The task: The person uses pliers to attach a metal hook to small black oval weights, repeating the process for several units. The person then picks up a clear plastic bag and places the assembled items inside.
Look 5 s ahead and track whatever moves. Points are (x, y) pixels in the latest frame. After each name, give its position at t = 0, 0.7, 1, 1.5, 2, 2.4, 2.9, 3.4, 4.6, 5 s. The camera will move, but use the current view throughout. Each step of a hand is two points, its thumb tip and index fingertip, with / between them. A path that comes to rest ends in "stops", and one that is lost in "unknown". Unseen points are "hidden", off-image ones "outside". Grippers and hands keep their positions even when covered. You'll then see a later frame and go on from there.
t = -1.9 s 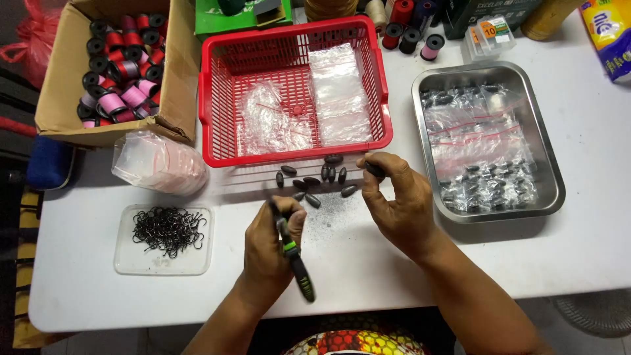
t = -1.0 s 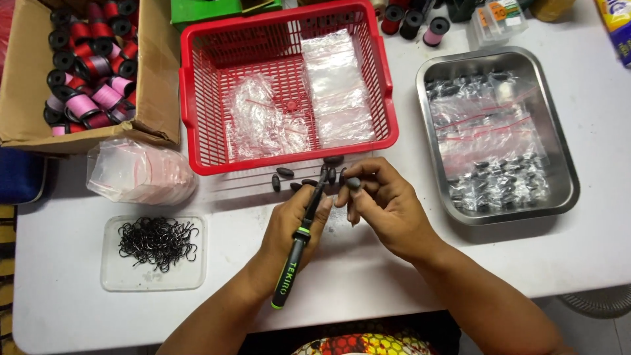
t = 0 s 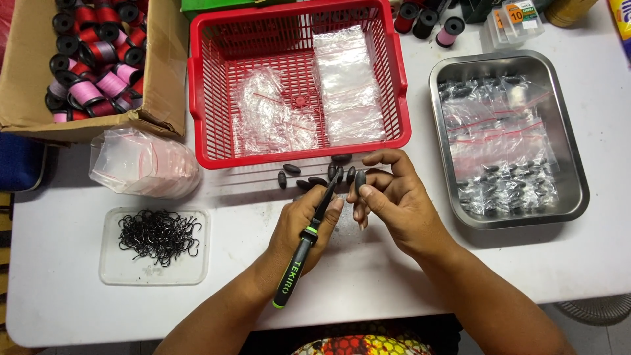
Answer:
black and green pliers: (311, 234) (314, 238) (316, 239) (320, 241) (316, 243) (319, 245) (317, 246) stops
black oval fishing weight: (360, 181) (373, 181) (363, 189) (354, 198) (354, 202) (355, 193) (356, 189) (356, 189) (357, 192) (349, 202)
left hand: (340, 199)/(336, 215) (345, 203)/(341, 219) (347, 204)/(342, 220) (352, 211)/(346, 222) (345, 213)/(346, 224) (344, 214)/(347, 227) (341, 217)/(349, 226) (343, 217)/(348, 227) (345, 216)/(346, 232) (345, 217)/(346, 233)
right hand: (364, 188)/(364, 160) (371, 186)/(366, 169) (359, 194)/(354, 177) (341, 205)/(340, 192) (339, 206)/(337, 195) (349, 196)/(351, 186) (352, 194)/(351, 184) (353, 192)/(354, 182) (352, 196)/(353, 186) (341, 209)/(343, 199)

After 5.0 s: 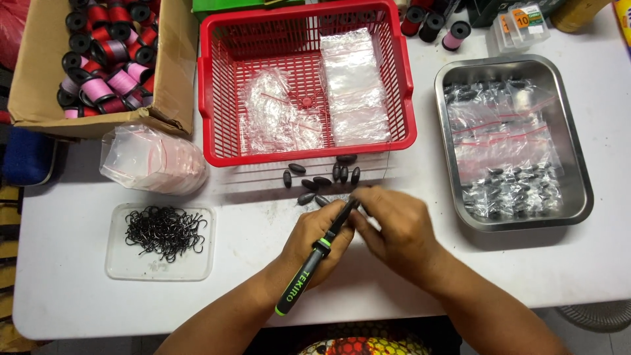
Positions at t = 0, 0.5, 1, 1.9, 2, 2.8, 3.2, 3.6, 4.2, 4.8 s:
black and green pliers: (321, 247) (323, 250) (323, 250) (307, 236) (308, 234) (310, 235) (308, 234) (306, 233) (319, 247) (322, 246)
black oval fishing weight: (356, 201) (358, 198) (364, 191) (368, 184) (366, 186) (355, 196) (352, 199) (352, 200) (359, 193) (357, 202)
left hand: (351, 216)/(352, 232) (349, 221)/(355, 231) (354, 219)/(360, 230) (340, 201)/(345, 202) (340, 199)/(343, 200) (357, 213)/(342, 206) (357, 213)/(341, 205) (356, 216)/(340, 204) (363, 229)/(355, 227) (357, 235)/(357, 231)
right hand: (348, 208)/(350, 198) (352, 205)/(353, 193) (358, 195)/(360, 187) (376, 175)/(363, 184) (371, 176)/(360, 188) (357, 192)/(345, 199) (355, 194)/(342, 201) (354, 194)/(342, 201) (355, 197)/(350, 181) (348, 210)/(349, 196)

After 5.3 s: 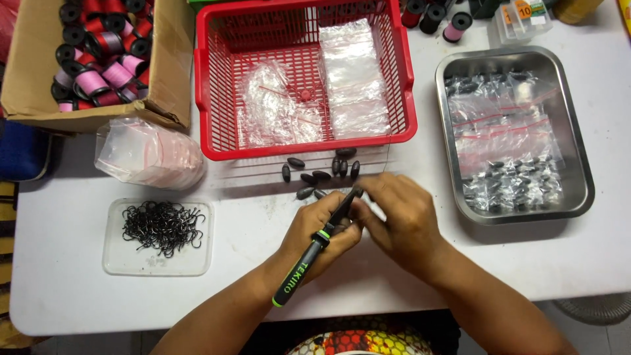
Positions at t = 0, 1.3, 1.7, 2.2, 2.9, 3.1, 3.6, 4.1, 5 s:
black and green pliers: (321, 238) (322, 243) (297, 230) (299, 240) (303, 235) (318, 242) (322, 240) (323, 242) (304, 231)
black oval fishing weight: (358, 191) (356, 197) (385, 174) (373, 186) (360, 200) (368, 184) (360, 187) (358, 197) (371, 178)
left hand: (356, 224)/(357, 220) (358, 234)/(357, 228) (338, 194)/(338, 196) (336, 201)/(340, 197) (356, 214)/(347, 209) (365, 226)/(354, 217) (364, 231)/(359, 225) (367, 233)/(358, 228) (346, 199)/(345, 202)
right hand: (352, 198)/(352, 185) (350, 205)/(351, 190) (391, 179)/(382, 163) (380, 185)/(362, 178) (364, 203)/(350, 195) (374, 189)/(362, 180) (365, 189)/(356, 177) (358, 203)/(349, 184) (377, 169)/(362, 170)

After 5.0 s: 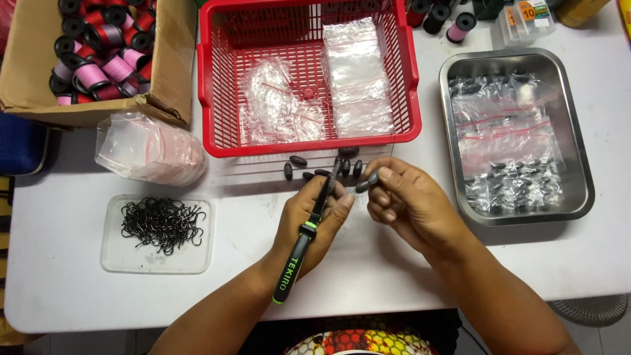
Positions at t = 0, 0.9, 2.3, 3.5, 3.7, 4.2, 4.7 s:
black and green pliers: (308, 230) (307, 227) (325, 240) (339, 247) (345, 251) (327, 236) (331, 241)
black oval fishing weight: (375, 177) (356, 197) (364, 199) (364, 326) (365, 331) (383, 184) (367, 194)
left hand: (350, 198)/(348, 201) (356, 199)/(349, 204) (356, 219)/(356, 219) (385, 238)/(382, 257) (390, 244)/(386, 262) (360, 208)/(355, 220) (364, 212)/(355, 222)
right hand: (382, 168)/(366, 169) (360, 185)/(345, 192) (359, 203)/(349, 187) (370, 341)/(354, 343) (375, 343)/(361, 349) (382, 189)/(373, 172) (365, 196)/(358, 181)

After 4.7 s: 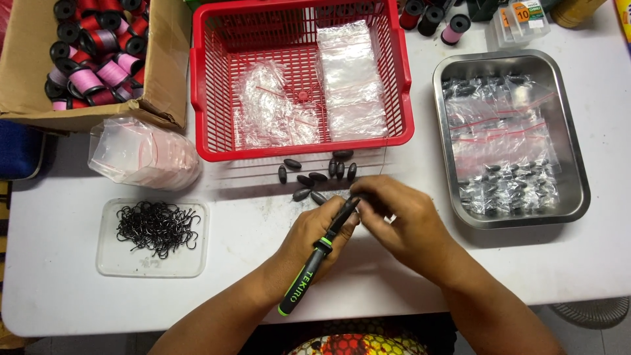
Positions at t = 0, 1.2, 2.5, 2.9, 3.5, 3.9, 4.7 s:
black and green pliers: (323, 246) (311, 240) (301, 233) (306, 235) stops
black oval fishing weight: (359, 198) (387, 168) (348, 206) (387, 173) (382, 178) (377, 183) (378, 183)
left hand: (356, 216)/(347, 226) (342, 201)/(345, 213) (348, 208)/(339, 212) (357, 218)/(342, 212) (358, 217)/(344, 213) stops
right hand: (357, 201)/(349, 185) (394, 166)/(383, 158) (353, 196)/(337, 210) (376, 175)/(380, 161) (379, 179)/(381, 152) (368, 185)/(387, 172) (378, 178)/(382, 178)

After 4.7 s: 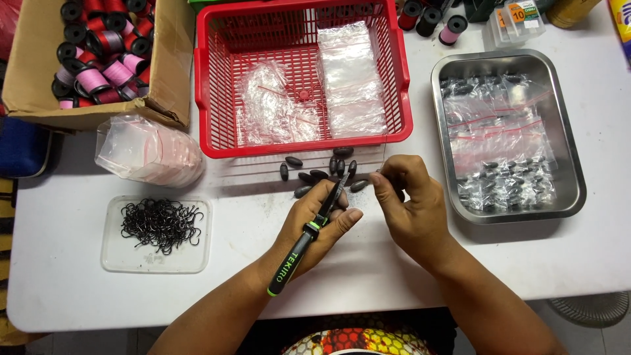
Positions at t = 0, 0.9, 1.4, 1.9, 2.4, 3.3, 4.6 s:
black oval fishing weight: (378, 177) (356, 187) (357, 190) (354, 194) (352, 196) (353, 198) (351, 201)
left hand: (360, 211)/(348, 207) (348, 216)/(350, 224) (347, 213)/(348, 224) (343, 213)/(351, 216) (346, 215)/(349, 222) (350, 216)/(347, 229) (353, 199)/(349, 206)
right hand: (377, 173)/(381, 172) (354, 190)/(347, 177) (355, 194)/(345, 182) (348, 200)/(341, 188) (345, 200)/(339, 185) (347, 202)/(337, 189) (356, 200)/(342, 195)

